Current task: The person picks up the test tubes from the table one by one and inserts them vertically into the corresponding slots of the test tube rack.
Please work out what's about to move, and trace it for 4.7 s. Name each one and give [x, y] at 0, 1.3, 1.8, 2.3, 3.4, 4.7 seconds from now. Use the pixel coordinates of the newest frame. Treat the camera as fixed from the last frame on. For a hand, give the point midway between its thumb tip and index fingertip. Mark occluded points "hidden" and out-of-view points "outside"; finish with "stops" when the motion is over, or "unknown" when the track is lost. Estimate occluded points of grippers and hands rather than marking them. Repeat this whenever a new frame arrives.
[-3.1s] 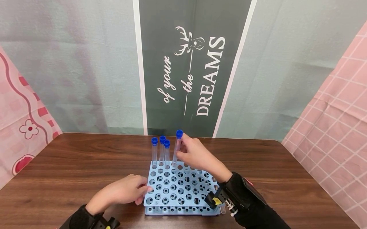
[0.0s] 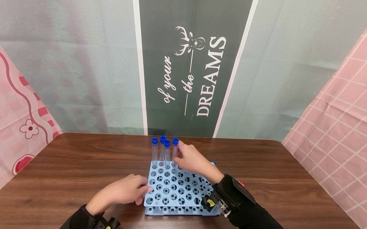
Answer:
right hand: [178, 158] [177, 158] [179, 158] [185, 157] [201, 159] [213, 161]

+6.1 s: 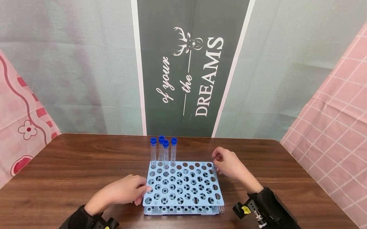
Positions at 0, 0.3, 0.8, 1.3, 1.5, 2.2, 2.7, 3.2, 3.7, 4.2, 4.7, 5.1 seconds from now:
right hand: [218, 162] [218, 164] [219, 170] [221, 176] [221, 178] [222, 180] [222, 182] [222, 183] [221, 182] [221, 182] [222, 181] [224, 178]

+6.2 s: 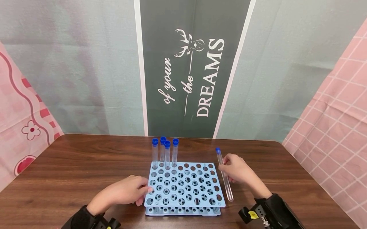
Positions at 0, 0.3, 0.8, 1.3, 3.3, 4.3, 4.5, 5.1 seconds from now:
clear test tube with blue cap: [224, 174] [224, 173] [221, 171] [218, 169] [210, 157] [202, 155] [200, 153] [196, 152]
right hand: [226, 168] [225, 167] [222, 169] [219, 167] [213, 161] [205, 157] [203, 157] [199, 156]

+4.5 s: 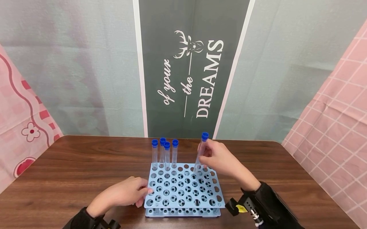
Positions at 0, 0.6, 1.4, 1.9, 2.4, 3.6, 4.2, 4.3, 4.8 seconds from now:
clear test tube with blue cap: [200, 154] [195, 152] [190, 151] [186, 150] [184, 151] [184, 153] [183, 155] stops
right hand: [203, 158] [199, 156] [193, 155] [189, 155] [187, 156] [187, 159] [186, 161] stops

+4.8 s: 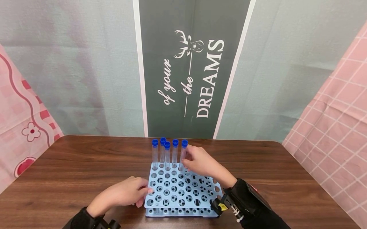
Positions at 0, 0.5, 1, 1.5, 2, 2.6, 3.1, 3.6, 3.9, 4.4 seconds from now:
right hand: [186, 162] [185, 163] [185, 164] [185, 164] [185, 165] [185, 163] [191, 162] [199, 163] [205, 162] [211, 161]

